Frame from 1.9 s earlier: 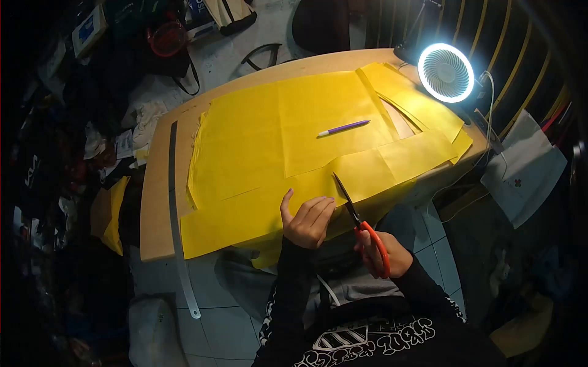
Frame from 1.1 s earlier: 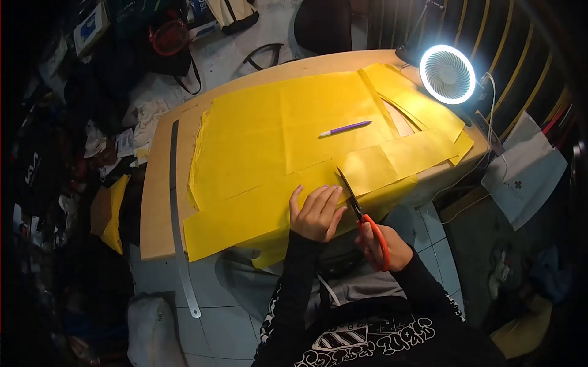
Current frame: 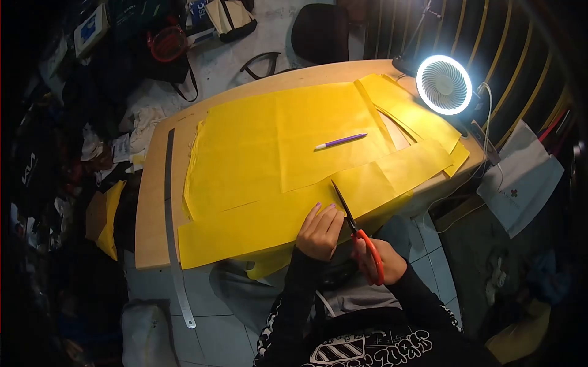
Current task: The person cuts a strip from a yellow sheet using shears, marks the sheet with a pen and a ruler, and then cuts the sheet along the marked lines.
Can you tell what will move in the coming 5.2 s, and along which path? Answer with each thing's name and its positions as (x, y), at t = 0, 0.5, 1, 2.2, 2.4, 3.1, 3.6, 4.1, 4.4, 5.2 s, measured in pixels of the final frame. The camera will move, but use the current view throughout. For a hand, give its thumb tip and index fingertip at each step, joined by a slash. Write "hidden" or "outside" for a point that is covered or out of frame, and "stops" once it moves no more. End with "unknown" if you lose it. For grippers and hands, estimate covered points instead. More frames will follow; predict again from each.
red-handled shears: (356, 232) (356, 231) (355, 229) (361, 219) (380, 215) (414, 217) (467, 232) (461, 234) (463, 240) (468, 243)
long yellow strip: (257, 226) (257, 225) (256, 225) (256, 226) (258, 226) (318, 187) (348, 171) (335, 170) (351, 168) (414, 90)
short yellow strip: (392, 175) (392, 175) (392, 175) (392, 175) (392, 175) (392, 175) (392, 175) (392, 175) (450, 160) (460, 99)
left hand: (337, 224)/(340, 212) (335, 229)/(341, 215) (334, 230)/(340, 216) (332, 230)/(336, 218) (331, 233)/(336, 221) (376, 182)/(394, 161) (431, 143)/(426, 125) (427, 186)/(407, 150) (422, 181)/(415, 170) (431, 97)/(437, 93)
right hand: (357, 240)/(360, 258) (353, 240)/(359, 256) (350, 238)/(359, 253) (359, 226)/(360, 243) (385, 222)/(375, 238) (430, 232)/(404, 236) (478, 245)/(452, 238) (472, 244)/(445, 244) (472, 250)/(447, 250) (477, 250)/(454, 251)

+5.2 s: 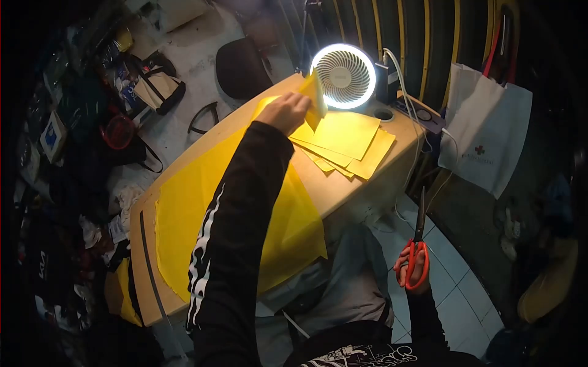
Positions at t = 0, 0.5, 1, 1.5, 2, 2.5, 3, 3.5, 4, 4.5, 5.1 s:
red-handled shears: (418, 241) (431, 239) (412, 241) (361, 192) (322, 129) (314, 129) stops
purple pen: (246, 187) (246, 187) (246, 187) (246, 187) (246, 187) (246, 187) (220, 172) (221, 171) (223, 170) (225, 159) (253, 98)
long metal ruler: (154, 289) (154, 289) (154, 289) (154, 289) (154, 289) (154, 289) (154, 289) (154, 289) (156, 287) (149, 269) (223, 206)
large yellow sheet: (207, 206) (207, 206) (207, 206) (229, 214) hidden hidden hidden (227, 213) stops
long yellow strip: (308, 101) (325, 126) stops
short yellow strip: (314, 103) (348, 132) (342, 134) hidden hidden hidden hidden hidden hidden hidden hidden
left hand: (300, 111)/(304, 104) (320, 138)/(332, 131) (290, 166)/(298, 145) (219, 233)/(198, 214) unknown
right hand: (426, 250)/(404, 254) (439, 249)/(418, 250) (416, 257)/(398, 253) (333, 222)/(351, 196) (305, 147)/(329, 127) (300, 142)/(310, 130) (232, 167)/(227, 157) (231, 167)/(232, 163) (233, 167)/(234, 163) (235, 155)/(238, 151) (256, 112)/(261, 111)

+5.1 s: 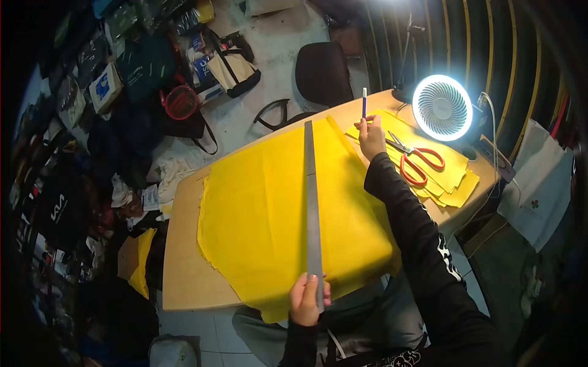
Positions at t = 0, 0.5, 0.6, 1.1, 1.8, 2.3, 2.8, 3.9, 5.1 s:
purple pen: (364, 106) (367, 103) (368, 103) (367, 104) (376, 101) (379, 95) (386, 115) (350, 128) (349, 133)
long metal ruler: (313, 209) (324, 210) (318, 214) (311, 216) (290, 194) (274, 180) (298, 177) (304, 176) (307, 188)
left hand: (312, 275)/(324, 276) (343, 278)/(349, 273) (339, 281)/(345, 275) (335, 283)/(338, 282) (231, 253)/(237, 267) (211, 243)/(217, 258) (223, 213)/(223, 228) (279, 188)/(283, 181) (282, 199)/(284, 189)
right hand: (362, 120)/(366, 120) (364, 117)/(368, 118) (364, 117)/(368, 118) (365, 117)/(368, 117) (371, 113)/(375, 115) (373, 110)/(377, 112) (382, 126)/(393, 129) (357, 137)/(363, 136) (359, 140)/(365, 140)

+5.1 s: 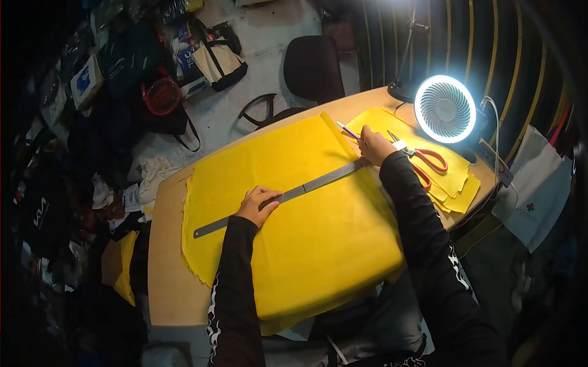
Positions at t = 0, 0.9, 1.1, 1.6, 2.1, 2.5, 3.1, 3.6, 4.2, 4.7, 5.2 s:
purple pen: (350, 132) (355, 134) (354, 133) (333, 140) (318, 148) (323, 149) (325, 147) stops
long metal ruler: (300, 190) (301, 189) (302, 188) (285, 197) (270, 207) (270, 206) (273, 205) (276, 204) stops
right hand: (359, 139)/(365, 140) (360, 141)/(365, 147) (359, 140)/(364, 147) (342, 148)/(346, 151) (329, 158)/(332, 159) (333, 156)/(337, 159) (335, 154)/(340, 155) stops

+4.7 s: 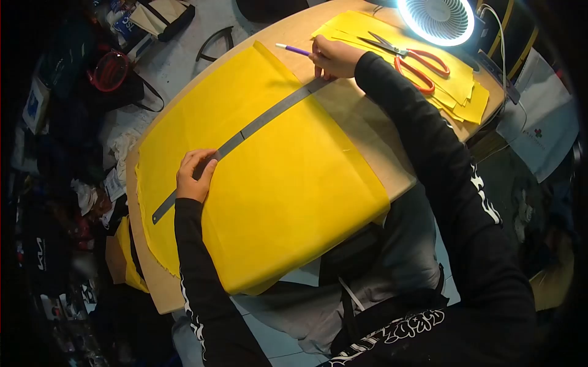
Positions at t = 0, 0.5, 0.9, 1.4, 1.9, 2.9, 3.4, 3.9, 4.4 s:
purple pen: (296, 50) (295, 52) (295, 53) (295, 52) (295, 51) (296, 52) (296, 53) (296, 53) (290, 24)
right hand: (308, 56)/(317, 57) (307, 57)/(316, 59) (308, 58)/(315, 59) (308, 57)/(316, 59) (308, 57)/(316, 59) (308, 57)/(317, 60) (308, 58)/(317, 60) (309, 58)/(317, 59) (301, 32)/(300, 41)

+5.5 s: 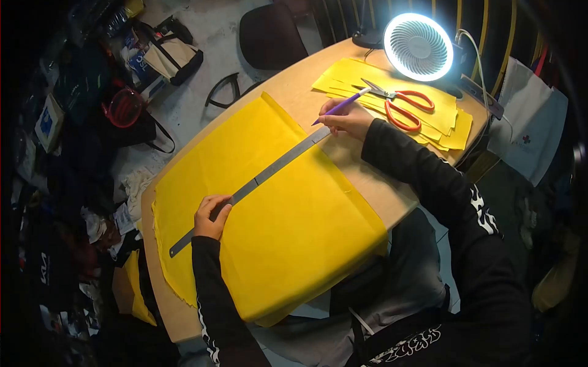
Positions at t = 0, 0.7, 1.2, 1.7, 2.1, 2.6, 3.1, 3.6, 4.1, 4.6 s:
purple pen: (341, 106) (324, 113) stops
right hand: (321, 116)/(320, 117) (310, 131)/(318, 132) stops

